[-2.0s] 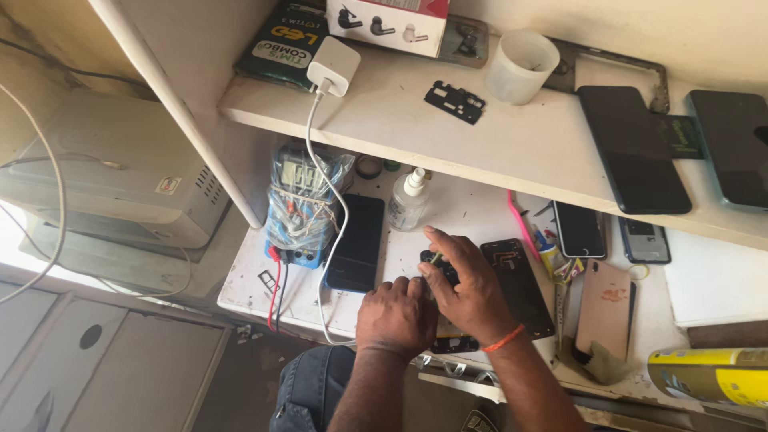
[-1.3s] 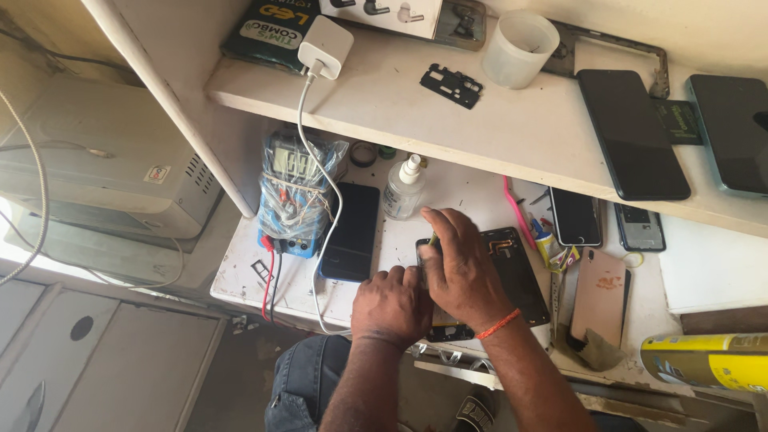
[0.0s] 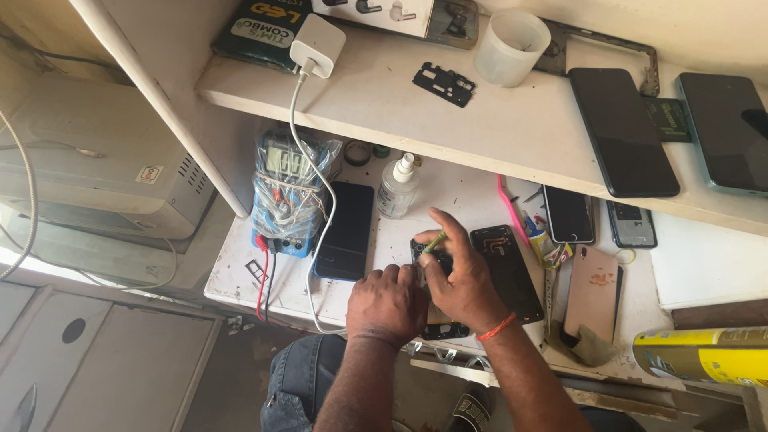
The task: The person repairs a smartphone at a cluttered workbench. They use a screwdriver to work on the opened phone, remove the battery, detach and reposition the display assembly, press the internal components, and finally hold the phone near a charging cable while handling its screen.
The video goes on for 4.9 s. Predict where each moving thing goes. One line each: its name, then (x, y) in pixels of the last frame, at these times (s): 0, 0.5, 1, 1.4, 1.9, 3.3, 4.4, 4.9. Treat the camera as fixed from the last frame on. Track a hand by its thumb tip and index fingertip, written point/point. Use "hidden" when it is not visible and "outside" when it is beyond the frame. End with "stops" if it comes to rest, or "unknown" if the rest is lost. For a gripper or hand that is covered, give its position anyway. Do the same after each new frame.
green precision screwdriver: (433, 244) (440, 237) (430, 238) (434, 238) (437, 241) (442, 242) (436, 240) (461, 238)
right hand: (424, 258)/(435, 211) (428, 249)/(439, 208) (433, 244)/(432, 202) (425, 250)/(434, 207) (444, 241)/(454, 198) (432, 249)/(444, 207) (431, 245)/(440, 208) (458, 243)/(480, 205)

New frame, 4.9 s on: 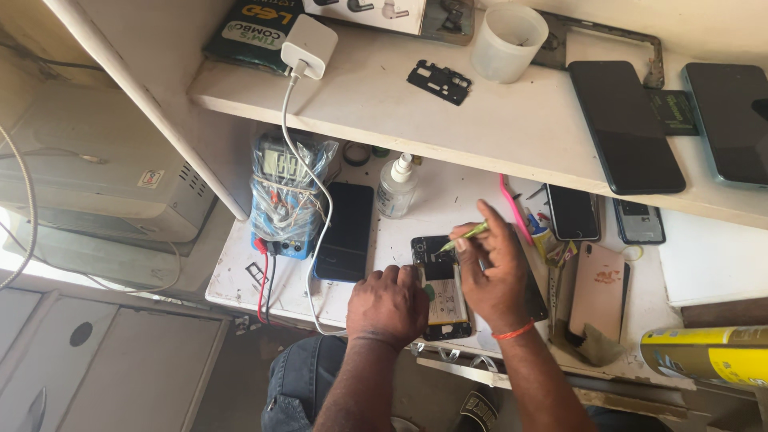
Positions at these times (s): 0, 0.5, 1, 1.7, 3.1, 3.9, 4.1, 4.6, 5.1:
green precision screwdriver: (463, 236) (488, 224) (484, 220) (473, 218) (473, 219) (473, 218) (476, 219) (477, 220) (481, 223)
left hand: (417, 290)/(409, 278) (417, 291)/(407, 255) (419, 292)/(412, 260) (419, 292)/(413, 263) (418, 290)/(411, 266) (418, 292)/(408, 256) (419, 292)/(407, 256) (420, 291)/(408, 258) (420, 292)/(409, 263)
right hand: (460, 242)/(481, 203) (485, 227)/(507, 190) (477, 226)/(497, 188) (462, 223)/(471, 198) (470, 225)/(475, 190) (467, 229)/(478, 188) (468, 224)/(482, 189) (476, 229)/(486, 190) (471, 226)/(491, 193)

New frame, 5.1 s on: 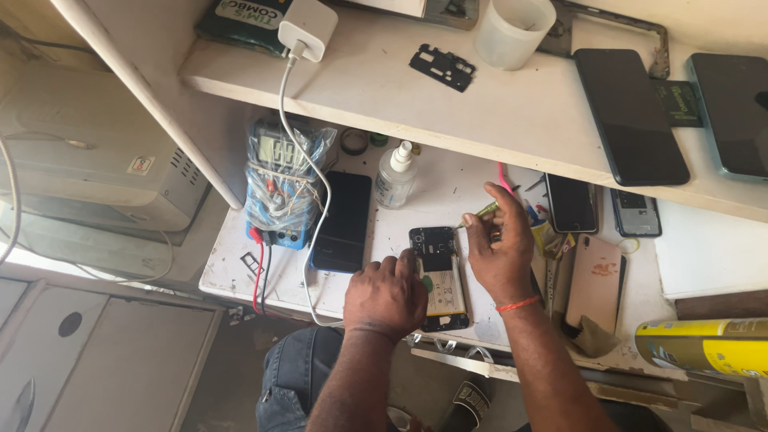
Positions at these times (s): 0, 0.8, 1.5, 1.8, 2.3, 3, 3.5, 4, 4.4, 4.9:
green precision screwdriver: (479, 215) (477, 207) (481, 208) (476, 207) (478, 211) (476, 209) (477, 213) (478, 208) (491, 221) (480, 248)
right hand: (468, 217)/(489, 185) (459, 217)/(484, 178) (465, 214)/(490, 176) (463, 213)/(480, 169) (476, 217)/(486, 178) (469, 214)/(480, 178) (462, 218)/(483, 182) (469, 215)/(484, 175) (483, 228)/(507, 193) (475, 251)/(480, 243)

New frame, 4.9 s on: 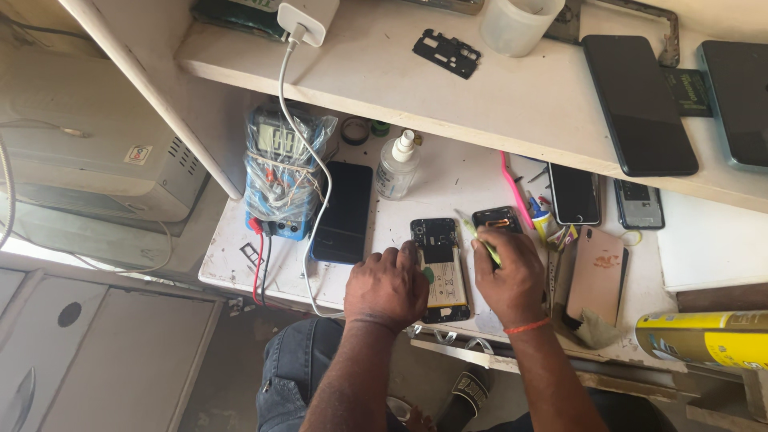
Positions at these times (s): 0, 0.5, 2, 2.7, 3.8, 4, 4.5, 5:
green precision screwdriver: (481, 240) (461, 226) (457, 222) (460, 230) stops
black motherboard cover plate: (433, 239) (434, 236) (435, 233) (452, 197) (437, 191) stops
right hand: (476, 243)/(481, 234) (441, 255)/(443, 241) (455, 247)/(457, 240) (465, 211)/(469, 203) (445, 247)/(434, 235) (443, 251)/(432, 243) (457, 257)/(452, 249) (450, 255)/(449, 242)

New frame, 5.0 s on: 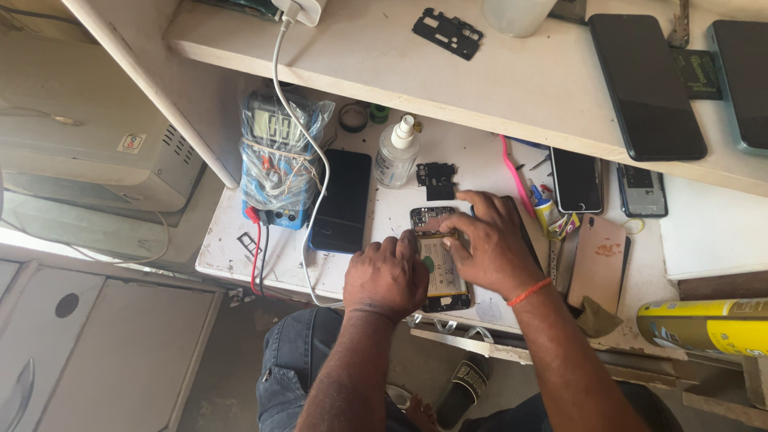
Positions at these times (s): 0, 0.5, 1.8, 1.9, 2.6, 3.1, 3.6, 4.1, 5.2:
silver phone battery with green tab: (440, 266) (440, 266) (438, 267) (435, 262) (450, 265) (529, 256) (498, 279) (483, 252) hidden
left hand: (417, 264)/(408, 235) (417, 263)/(409, 237) (411, 255)/(408, 241) (415, 259)/(407, 230) (412, 258)/(413, 227) (426, 265)/(408, 228) (416, 264)/(404, 229) (422, 267)/(405, 228) (425, 265)/(402, 252)
right hand: (451, 244)/(449, 231) (449, 243)/(449, 231) (437, 250)/(452, 251) (431, 264)/(446, 262) (459, 262)/(464, 266) (573, 253)/(549, 237) (502, 280)/(513, 266) (474, 270)/(472, 256) (452, 262)/(453, 246)

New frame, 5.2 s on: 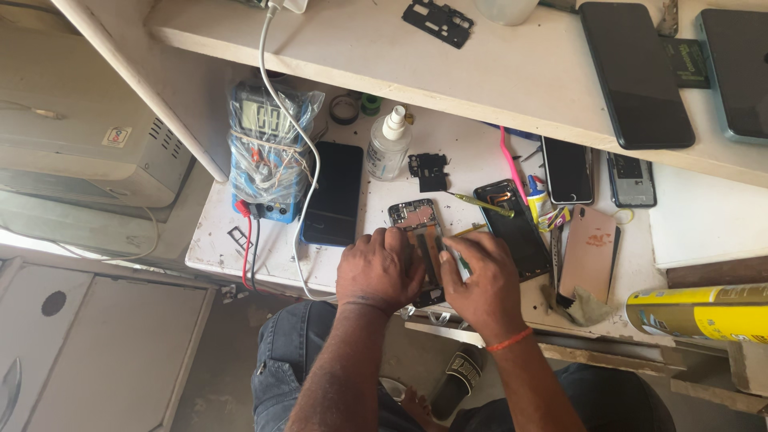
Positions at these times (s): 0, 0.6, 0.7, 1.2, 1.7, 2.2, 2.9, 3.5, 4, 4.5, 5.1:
left hand: (418, 258)/(395, 245) (403, 253)/(395, 239) stops
right hand: (445, 255)/(446, 239) (433, 240)/(422, 228) (433, 238)/(414, 225) (432, 243)/(424, 234) (437, 242)/(431, 232) (438, 247)/(428, 235) (431, 239)/(429, 245) (428, 238)/(422, 241) (437, 254)/(424, 240) (437, 249)/(428, 245) (428, 233)/(425, 235)

